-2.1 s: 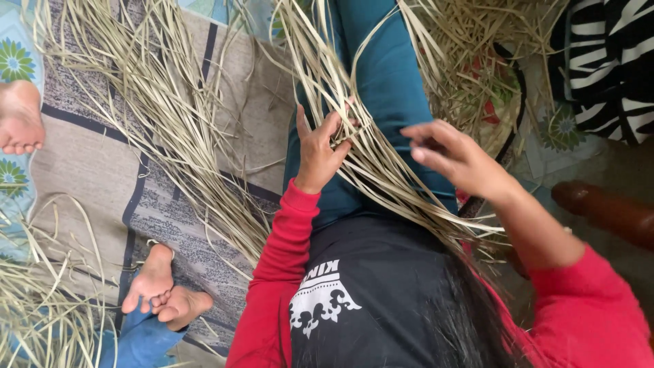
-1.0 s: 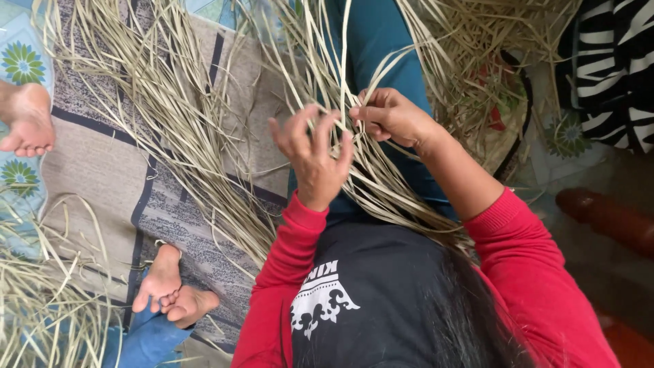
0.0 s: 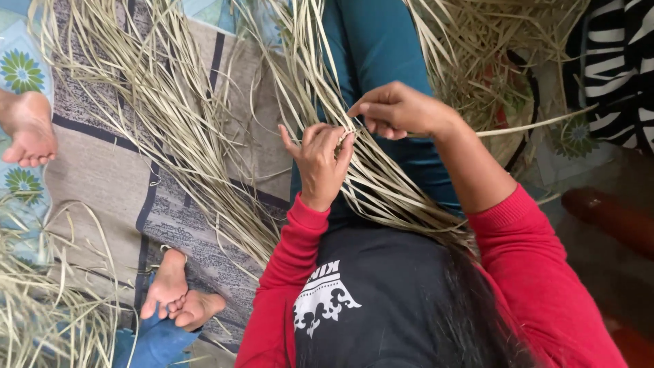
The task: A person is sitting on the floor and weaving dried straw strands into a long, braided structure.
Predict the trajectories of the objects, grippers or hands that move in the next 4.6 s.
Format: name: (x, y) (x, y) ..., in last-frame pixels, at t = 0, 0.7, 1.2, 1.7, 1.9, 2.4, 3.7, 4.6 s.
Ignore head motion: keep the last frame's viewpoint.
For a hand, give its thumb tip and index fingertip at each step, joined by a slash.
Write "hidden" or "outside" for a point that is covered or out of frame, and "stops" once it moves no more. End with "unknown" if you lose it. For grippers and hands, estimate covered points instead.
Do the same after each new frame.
partly woven straw bundle: (349, 138) (356, 142) (356, 136) (349, 143) (352, 140) (335, 154) (318, 151) (314, 142)
left hand: (352, 133)/(346, 132) (357, 135)/(352, 144) (374, 136)/(357, 131) (350, 40)/(342, 46) (301, 27)/(290, 15) (313, 186)/(304, 171) (302, 117)/(288, 97) (247, 181)/(267, 169)
right hand: (365, 104)/(354, 112) (344, 92)/(349, 121) (319, 89)/(321, 77) (379, 38)/(376, 26) (383, 35)/(380, 29) (352, 193)/(372, 128) (360, 177)/(353, 145) (396, 226)/(389, 192)

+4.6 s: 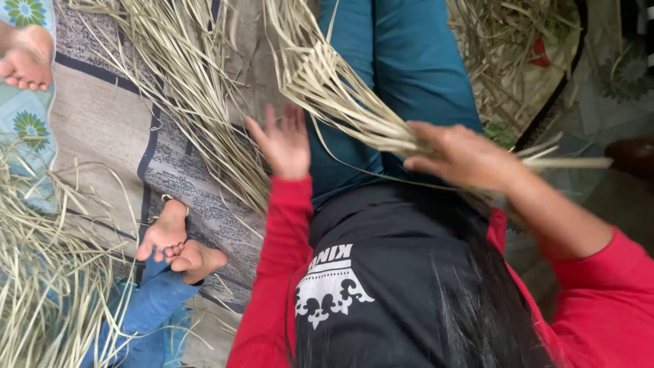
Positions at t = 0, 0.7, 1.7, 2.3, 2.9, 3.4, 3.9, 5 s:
partly woven straw bundle: (315, 66) (337, 85) (340, 75) (347, 73) (340, 71) (340, 72) (339, 74) (351, 84)
left hand: (246, 119)/(270, 107) (341, 93)/(316, 85) (328, 101)/(324, 64) (338, 95)/(327, 76) (333, 88)/(334, 82) (334, 90)/(333, 85) (335, 90)/(339, 81) (356, 87)/(341, 99)
right hand: (411, 170)/(406, 130) (428, 170)/(409, 131) (366, 78)/(366, 68) (367, 74)/(362, 54) (364, 83)/(357, 82) (367, 77)/(354, 71) (373, 84)/(351, 78) (337, 59)/(334, 57)

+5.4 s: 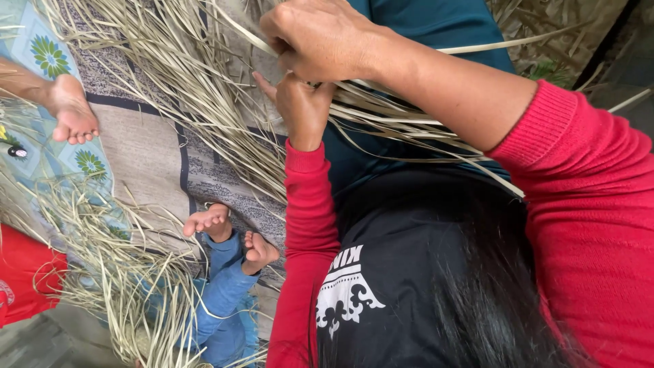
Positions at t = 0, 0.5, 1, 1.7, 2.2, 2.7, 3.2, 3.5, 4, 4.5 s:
partly woven straw bundle: (332, 86) (319, 72) (308, 71) (307, 64) (311, 68) (306, 71) (312, 74) (313, 70) (326, 69) (333, 72)
left hand: (336, 72)/(323, 85) (331, 73)/(324, 88) (319, 74)/(313, 90) (316, 70)/(316, 67) (314, 78)/(312, 69) (315, 79)/(311, 74) (317, 97)/(302, 60) (294, 83)/(295, 65) (318, 59)/(316, 61) (326, 61)/(321, 64)
right hand: (299, 54)/(298, 55) (282, 50)/(279, 41) (330, 71)/(332, 69) (328, 31)/(336, 49) (356, 56)/(342, 48) (357, 61)/(355, 64) (350, 66)/(340, 57) (349, 67)/(343, 57) (325, 54)/(318, 58) (327, 48)/(321, 54)

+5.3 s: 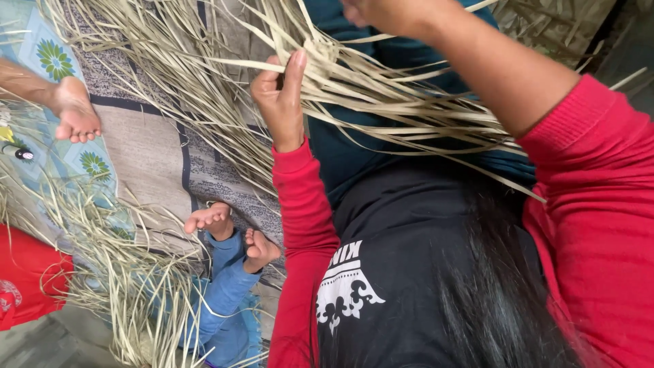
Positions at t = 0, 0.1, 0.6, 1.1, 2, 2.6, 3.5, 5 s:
partly woven straw bundle: (319, 56) (315, 62) (317, 66) (314, 64) (318, 60) (309, 68) (286, 105) (244, 84)
left hand: (301, 57)/(301, 50) (295, 65)/(293, 59) (292, 68)/(295, 69) (290, 69)/(290, 64) (309, 73)/(307, 69) (302, 66)/(304, 69) (283, 71)/(289, 75) (219, 69)/(162, 54)
right hand: (349, 12)/(342, 15) (362, 42)/(355, 49) (353, 68)/(337, 59) (348, 66)/(332, 65) (344, 49)/(335, 53) (344, 61)/(337, 71) (362, 113)/(358, 73) outside

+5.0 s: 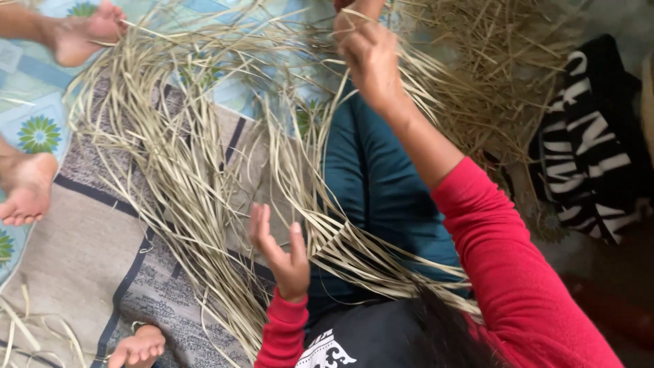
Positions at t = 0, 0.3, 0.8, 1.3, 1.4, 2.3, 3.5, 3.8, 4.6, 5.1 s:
single straw strand: (342, 87) (370, 198) (393, 233) (330, 256) (317, 247) (367, 212) (384, 165) (318, 223) (322, 225) (325, 224)
left hand: (296, 224)/(270, 206) (319, 233)/(316, 212) (334, 271)/(325, 271) (266, 334)/(274, 333) (227, 335)/(237, 337) (281, 241)/(293, 245) (271, 226)/(242, 249) (320, 229)/(320, 230) stops
right hand: (349, 54)/(345, 51) (321, 232)/(308, 226) (340, 274)/(335, 265) (374, 198)/(373, 198) (400, 171)/(394, 170) (319, 230)/(309, 225) (386, 171)/(380, 161) (324, 229)/(316, 222) (331, 224)/(332, 222) (332, 220)/(332, 217)

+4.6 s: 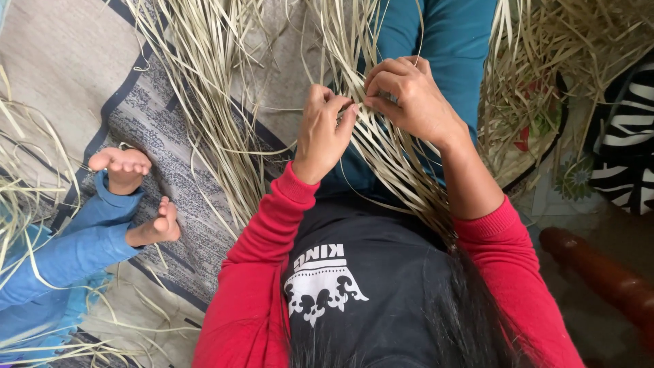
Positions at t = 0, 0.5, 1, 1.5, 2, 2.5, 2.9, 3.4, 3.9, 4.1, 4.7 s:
single straw strand: (358, 102) (362, 103) (351, 95) (368, 101) (375, 98) (383, 97) (391, 93) hidden hidden hidden hidden
left hand: (355, 110)/(351, 103) (354, 108)/(353, 105) (352, 108)/(350, 103) (357, 103)/(358, 106) (361, 102)/(358, 108) (367, 104)/(362, 111) (371, 105)/(366, 112) (372, 113)/(371, 111) (368, 106)/(364, 109) (370, 97)/(363, 113) (374, 98)/(364, 112)
right hand: (370, 105)/(374, 102) (371, 100)/(375, 96) (359, 95)/(369, 96) (357, 132)/(360, 131) (387, 122)/(385, 123) (370, 118)/(375, 122) (376, 114)/(379, 127) (367, 84)/(386, 91) (373, 102)/(381, 104) (381, 120)/(387, 117) (381, 115)/(390, 118)

